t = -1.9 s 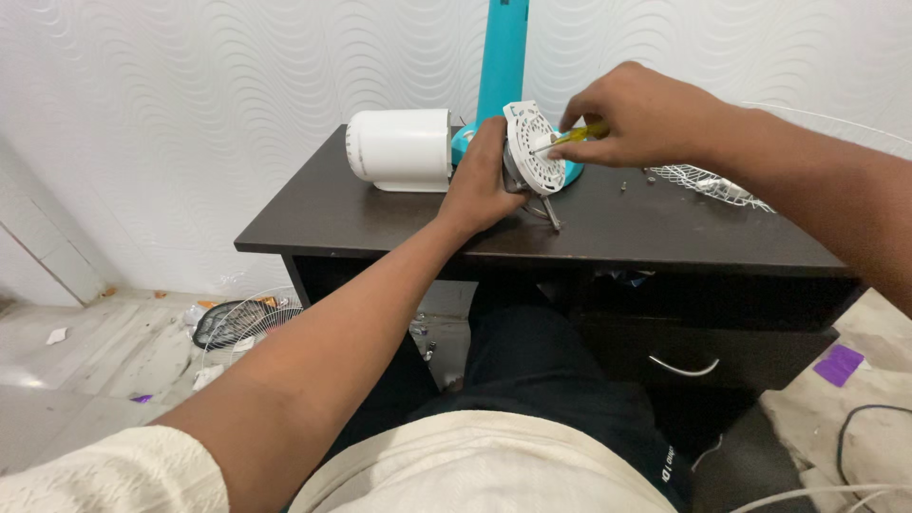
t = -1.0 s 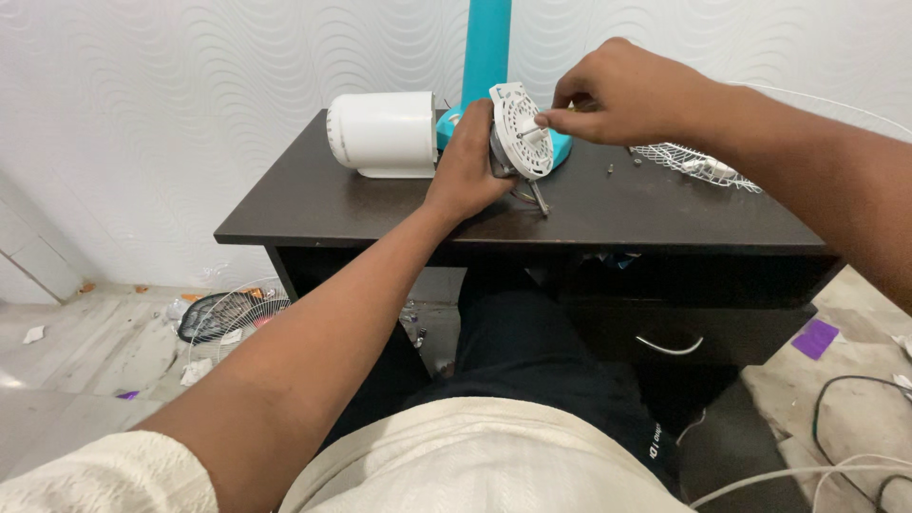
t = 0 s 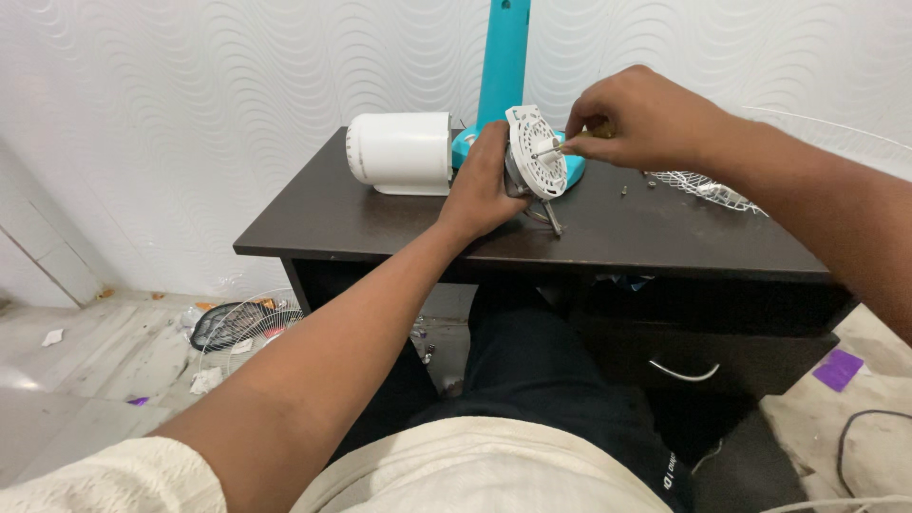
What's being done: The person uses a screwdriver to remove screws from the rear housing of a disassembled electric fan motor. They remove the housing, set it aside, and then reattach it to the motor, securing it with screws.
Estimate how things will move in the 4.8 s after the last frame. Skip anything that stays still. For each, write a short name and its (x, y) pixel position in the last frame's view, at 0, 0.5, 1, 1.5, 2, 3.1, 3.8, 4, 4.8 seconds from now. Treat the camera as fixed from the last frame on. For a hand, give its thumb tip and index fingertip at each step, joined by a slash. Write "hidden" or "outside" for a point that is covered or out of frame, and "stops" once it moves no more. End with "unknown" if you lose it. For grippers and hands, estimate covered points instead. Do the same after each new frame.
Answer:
yellow-handled screwdriver: (581, 137) (579, 137) (576, 143) (564, 148) (552, 148) (671, 170) (640, 180) (646, 180) (588, 180)
right hand: (568, 153)/(578, 134) (569, 151)/(571, 133) (572, 158)/(581, 143) (542, 160)/(550, 138) (536, 160)/(549, 160) (641, 179)/(651, 172) (633, 196)/(638, 186) (633, 194)/(642, 176) (546, 204)/(565, 162)

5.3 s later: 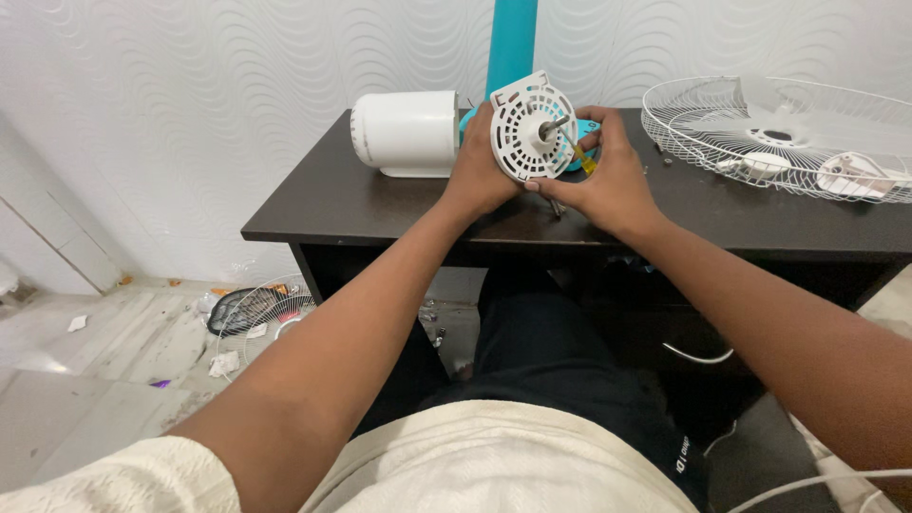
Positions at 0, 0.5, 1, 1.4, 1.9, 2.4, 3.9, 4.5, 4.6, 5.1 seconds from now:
yellow-handled screwdriver: (581, 157) (592, 132) (591, 126) (590, 126) (593, 115) (579, 112) (587, 101) stops
left hand: (545, 170)/(523, 106) (543, 170)/(520, 117) (545, 168)/(523, 115) (548, 167)/(525, 117) (547, 163)/(529, 112) (543, 166)/(523, 119) (545, 160)/(520, 113) (545, 161)/(518, 115) (544, 163)/(519, 116) (545, 159)/(514, 86)
right hand: (532, 191)/(582, 115) (589, 146)/(592, 129) (595, 132)/(590, 125) (596, 128)/(590, 119) (596, 129)/(585, 114) (586, 107)/(606, 104) (576, 121)/(575, 109) (582, 120)/(576, 105) (584, 123)/(573, 108) (575, 122)/(570, 108)

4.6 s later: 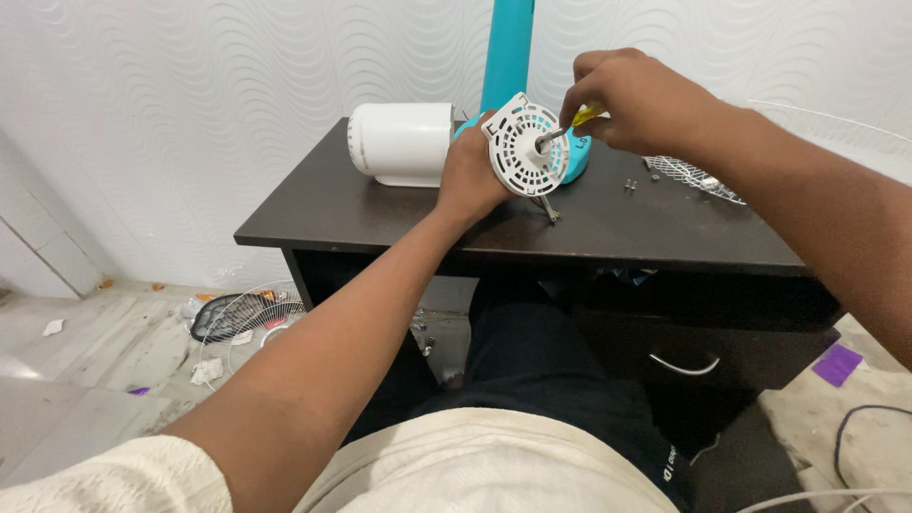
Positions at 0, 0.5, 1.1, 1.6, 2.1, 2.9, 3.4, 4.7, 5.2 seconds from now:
yellow-handled screwdriver: (581, 117) (583, 115) (602, 104) (587, 118) (585, 123) (604, 111) (585, 105) (607, 93) (678, 85)
white perforated round motor cover: (527, 145) (525, 143) (538, 147) (538, 146) (540, 147) (543, 146) (542, 148) (572, 114) (621, 107)
left hand: (540, 174)/(517, 127) (540, 171)/(512, 99) (546, 172)/(528, 99) (548, 172)/(529, 99) (547, 169)/(530, 98) (545, 177)/(527, 101) (547, 184)/(528, 101) (542, 180)/(506, 72) (533, 171)/(501, 69)
right hand: (579, 137)/(569, 122) (571, 135)/(566, 122) (582, 114)/(596, 98) (591, 111)/(617, 112) (593, 120)/(616, 115) (589, 124)/(598, 110) (593, 108)/(601, 105) (594, 110)/(582, 118) (659, 105)/(661, 113)

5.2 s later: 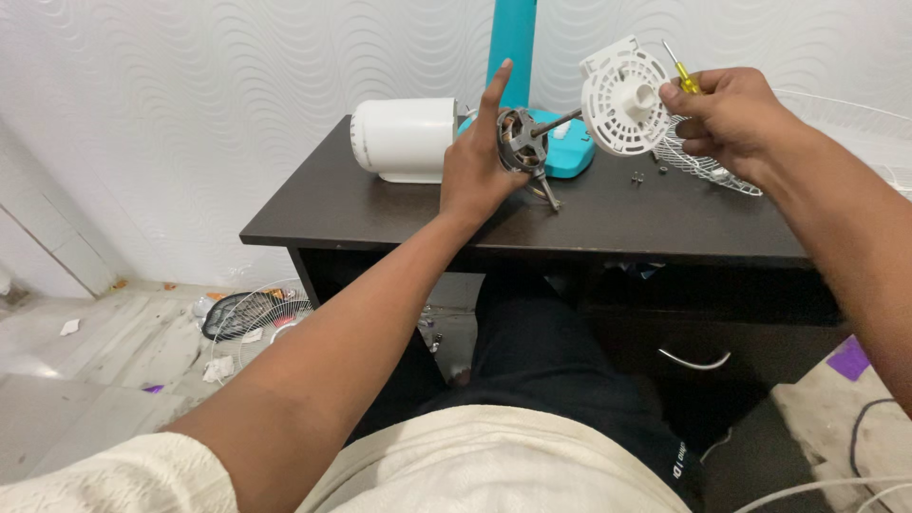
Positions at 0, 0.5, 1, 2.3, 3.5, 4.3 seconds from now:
yellow-handled screwdriver: (684, 76) (714, 107) (643, 191) (693, 137) hidden (658, 159)
white perforated round motor cover: (626, 100) (645, 120) (607, 175) (650, 121) (612, 32) (643, 203)
metal fan motor with shaft: (522, 143) (521, 140) (521, 140) (520, 142) (533, 148) (545, 172)
left hand: (537, 167)/(502, 64) (534, 161)/(501, 63) (534, 166)/(502, 63) (534, 167)/(502, 68) (554, 180)/(519, 69) (534, 198)/(601, 112)
right hand: (665, 96)/(667, 105) (678, 128)/(695, 119) (638, 211)/(638, 173) (668, 141)/(682, 139) outside/(610, 19) (643, 173)/(649, 159)

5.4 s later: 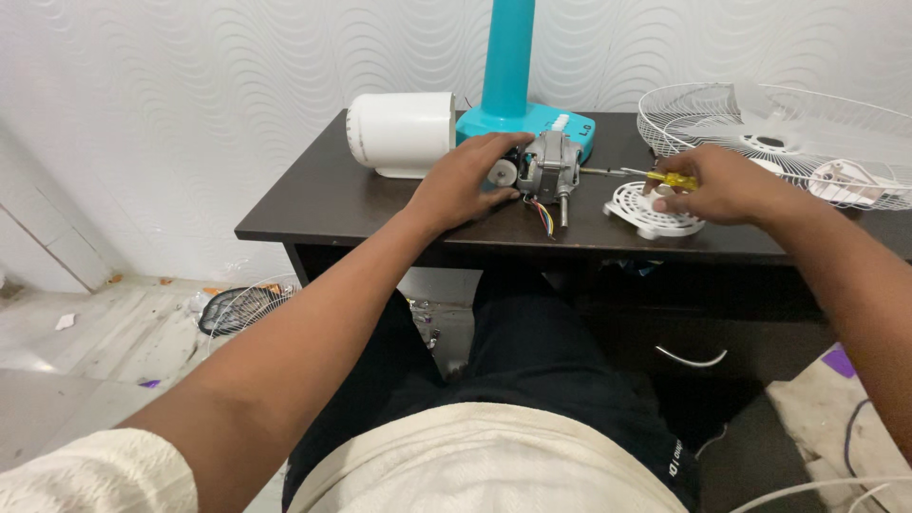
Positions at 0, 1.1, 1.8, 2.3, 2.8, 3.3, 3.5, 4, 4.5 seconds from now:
yellow-handled screwdriver: (665, 178) (728, 138) (701, 142) (707, 126) (691, 72) (617, 76) (585, 86) (591, 80) (589, 78)
white perforated round motor cover: (654, 208) (681, 157) (651, 157) (659, 141) (631, 92) (558, 116) (543, 123) (556, 112) (553, 114)
metal fan motor with shaft: (547, 168) (553, 179) (563, 178) (553, 154) (535, 140) (526, 147) (524, 155) (535, 151) (531, 148)
left hand: (515, 198)/(528, 136) (547, 223)/(564, 202) (584, 161)/(582, 150) (572, 88)/(562, 100) (524, 65)/(532, 87) (504, 72)/(518, 91) (481, 89)/(503, 93) (502, 96)/(507, 102) (499, 95)/(504, 106)
right hand: (648, 211)/(651, 166) (700, 166)/(696, 143) (671, 167)/(664, 144) (675, 145)/(670, 127) (648, 100)/(647, 82) (565, 120)/(575, 97) (546, 117)/(551, 100) (562, 97)/(562, 105) (556, 100)/(558, 94)

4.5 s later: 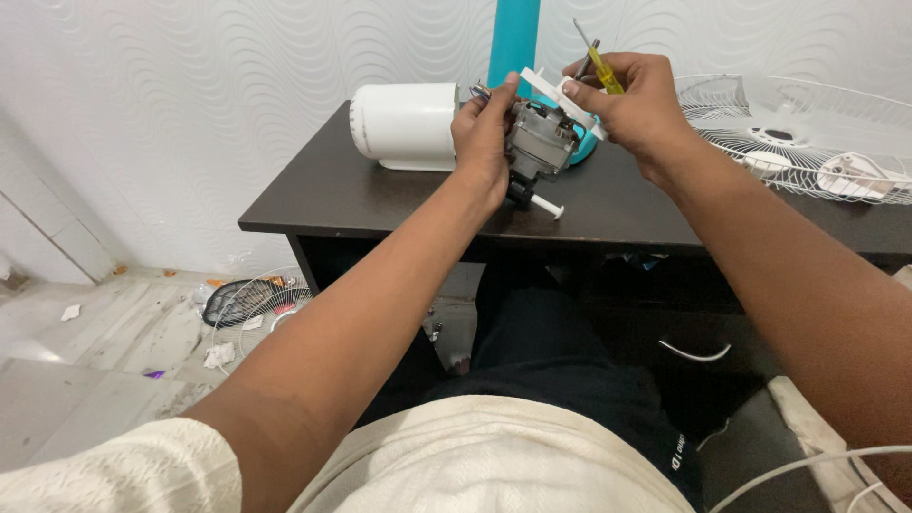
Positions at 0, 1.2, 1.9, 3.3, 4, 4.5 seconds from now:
yellow-handled screwdriver: (601, 67) (561, 86) (639, 141) (632, 190) stops
white perforated round motor cover: (564, 104) (531, 124) (528, 126) stops
metal fan motor with shaft: (540, 140) (522, 170) (520, 169) stops
left hand: (509, 84)/(514, 97) (452, 109)/(479, 115) (440, 112)/(470, 125) (440, 106)/(471, 112) stops
right hand: (568, 89)/(569, 84) (528, 142)/(540, 107) (636, 146)/(644, 153) (641, 145)/(651, 146) (611, 86)/(597, 82) (576, 110)/(586, 114)

